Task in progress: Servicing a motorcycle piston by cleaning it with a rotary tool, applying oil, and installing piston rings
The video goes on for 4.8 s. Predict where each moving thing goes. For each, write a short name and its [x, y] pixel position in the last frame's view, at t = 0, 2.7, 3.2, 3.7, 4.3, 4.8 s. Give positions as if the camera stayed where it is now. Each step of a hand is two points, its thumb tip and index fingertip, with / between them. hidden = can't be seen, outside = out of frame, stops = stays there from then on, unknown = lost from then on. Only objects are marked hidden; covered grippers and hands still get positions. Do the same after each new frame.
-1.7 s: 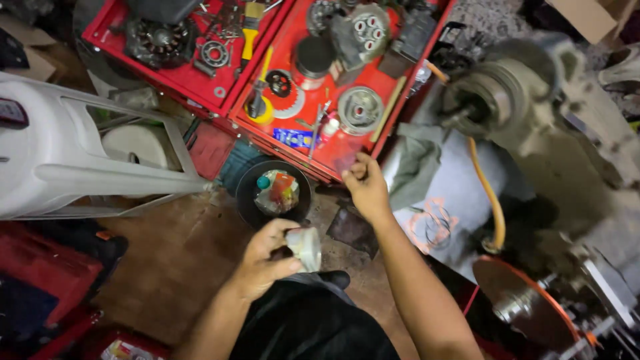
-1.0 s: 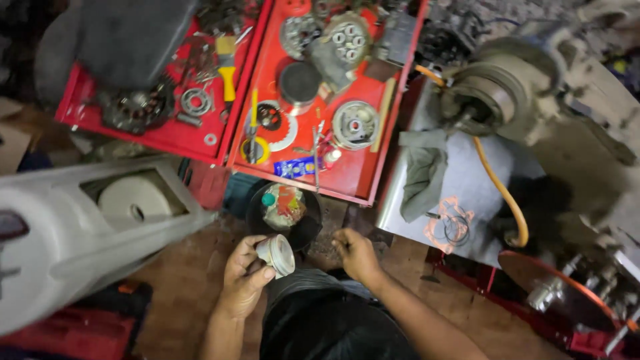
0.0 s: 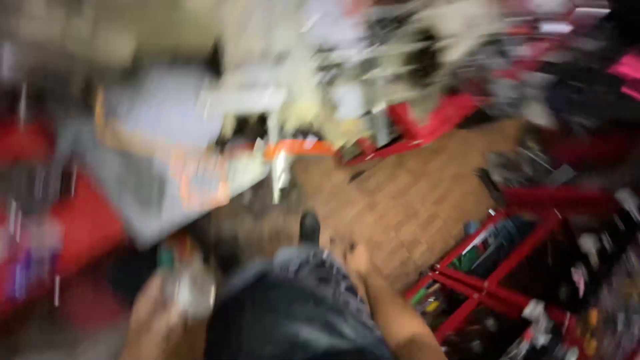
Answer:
silver motorcycle piston: [192, 292] hidden hidden outside [252, 348] [205, 307]
right hand: [343, 242]/[346, 250] outside outside outside outside outside

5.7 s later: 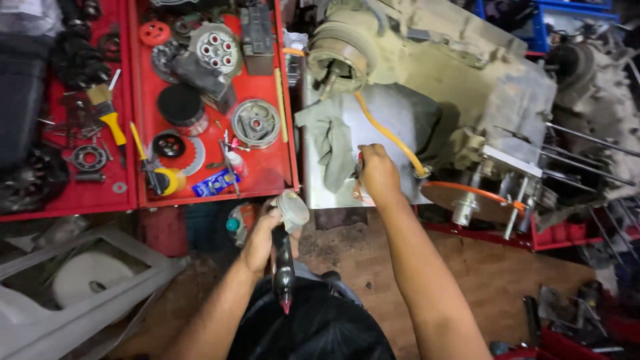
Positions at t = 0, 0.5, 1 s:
silver motorcycle piston: [290, 210] [260, 205] [354, 226]
black oil bottle with red label: [283, 264] [258, 238] [376, 264]
left hand: [280, 211]/[290, 202] [245, 216]/[265, 217] [354, 242]/[366, 254]
right hand: [361, 160]/[360, 150] [359, 181]/[359, 170] [398, 285]/[397, 250]

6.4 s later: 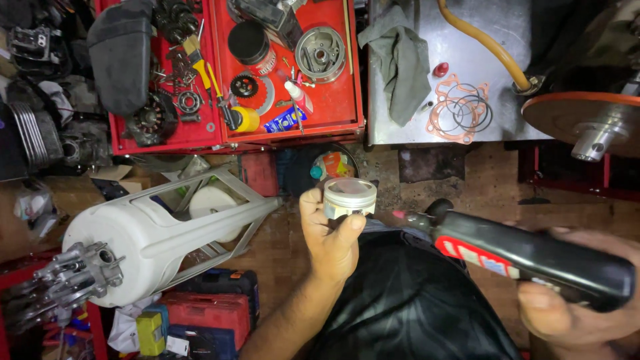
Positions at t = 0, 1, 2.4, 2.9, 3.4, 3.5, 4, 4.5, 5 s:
black oil bottle with red label: [525, 257] [504, 245] [442, 215] [404, 203] [401, 202] [401, 201] [399, 199] [401, 197] [400, 193]
right hand: [527, 284]/[570, 236] [507, 266]/[546, 224] [432, 232]/[459, 204] [399, 220]/[380, 204] [395, 219]/[378, 202] [395, 218]/[378, 202] [395, 217]/[378, 199] [395, 214]/[378, 194] [395, 210]/[378, 191]

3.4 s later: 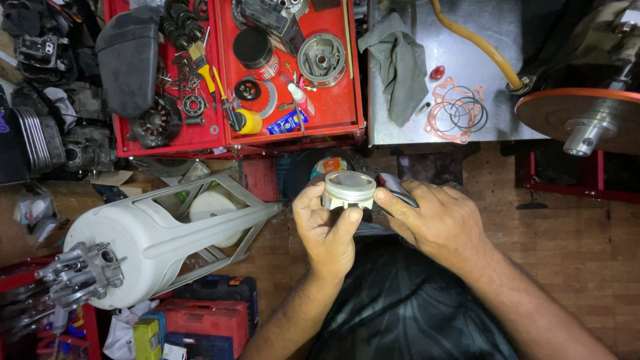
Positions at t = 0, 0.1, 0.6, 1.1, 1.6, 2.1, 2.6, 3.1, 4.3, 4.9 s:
silver motorcycle piston: [349, 190] [349, 190] [348, 189] [350, 187] [349, 184] [347, 182] [361, 185] [368, 183] [372, 177] [375, 176]
black oil bottle with red label: [397, 192] [396, 192] [395, 190] [396, 188] [396, 184] [395, 185] [505, 259] [477, 238] [467, 222] [463, 221]
left hand: [355, 210]/[319, 188] [355, 209]/[319, 189] [356, 209]/[319, 192] [356, 206]/[322, 189] [356, 203]/[321, 184] [353, 201]/[319, 183] [367, 205]/[334, 183] [372, 205]/[346, 172] [384, 195]/[355, 167] [384, 195]/[358, 167]
right hand: [391, 210]/[374, 192] [391, 209]/[374, 192] [391, 208]/[375, 189] [391, 205]/[375, 185] [392, 202]/[375, 183] [391, 200]/[379, 178] [491, 289]/[584, 252] [475, 259]/[553, 227] [464, 237]/[542, 217] [460, 241]/[537, 214]

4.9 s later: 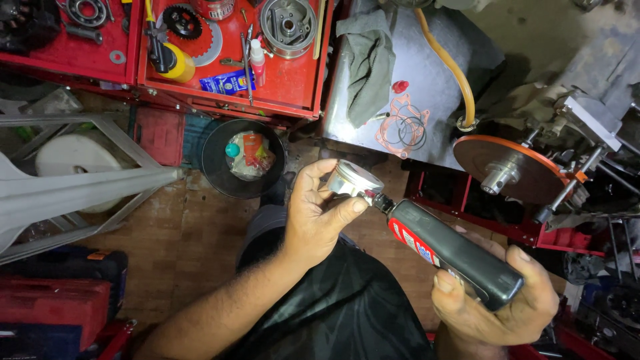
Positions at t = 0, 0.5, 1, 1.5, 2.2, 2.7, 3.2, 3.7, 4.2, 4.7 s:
silver motorcycle piston: [354, 182] [349, 180] [330, 171] [320, 172] [369, 196] [400, 210] [401, 209] [401, 211] [418, 217] [422, 220]
black oil bottle with red label: [450, 251] [454, 239] [418, 204] [428, 200] [571, 297] [532, 304] [516, 302] [528, 306] [562, 307] [534, 306]
left hand: [362, 204]/[336, 167] [350, 196]/[332, 160] [319, 183]/[310, 160] [302, 177]/[306, 172] [352, 209]/[369, 188] [380, 220]/[398, 204] [378, 215]/[395, 207] [379, 215]/[402, 205] [410, 231]/[406, 220] [407, 235]/[409, 224]
right hand: [445, 270]/[519, 259] [452, 264]/[521, 239] [438, 214]/[423, 202] [437, 213]/[439, 209] [569, 317]/[599, 286] [524, 321]/[568, 298] [509, 317]/[554, 303] [531, 324]/[566, 305] [570, 328]/[600, 300] [532, 323]/[572, 301]

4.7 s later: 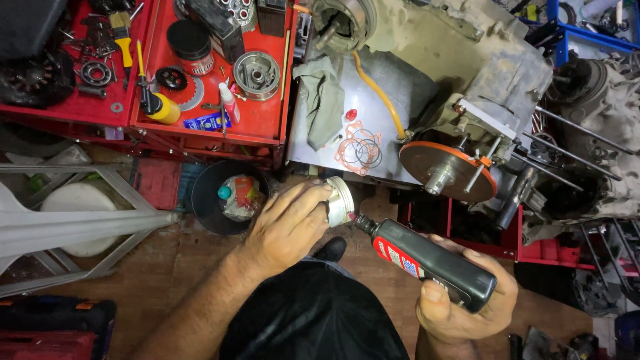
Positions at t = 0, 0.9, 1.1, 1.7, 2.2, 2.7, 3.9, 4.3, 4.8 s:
silver motorcycle piston: [338, 201] [346, 207] [335, 204] [242, 188] [207, 181] [202, 176] [247, 219] [255, 216] [258, 209]
black oil bottle with red label: [430, 262] [432, 275] [427, 249] [346, 204] [299, 149] [314, 140] [314, 134] stops
left hand: [327, 215]/[328, 206] [336, 220]/[333, 215] [331, 221]/[328, 209] [240, 198]/[241, 193] [196, 192]/[198, 185] [187, 189]/[187, 178] [238, 232]/[234, 221] [247, 229]/[245, 219] [250, 223]/[249, 215]
right hand: [432, 279]/[471, 260] [431, 290]/[467, 269] [433, 259]/[457, 241] [357, 219]/[361, 211] [295, 169]/[309, 164] [302, 149]/[322, 142] [351, 161]/[355, 163] [375, 163]/[372, 166] [376, 165]/[373, 169]

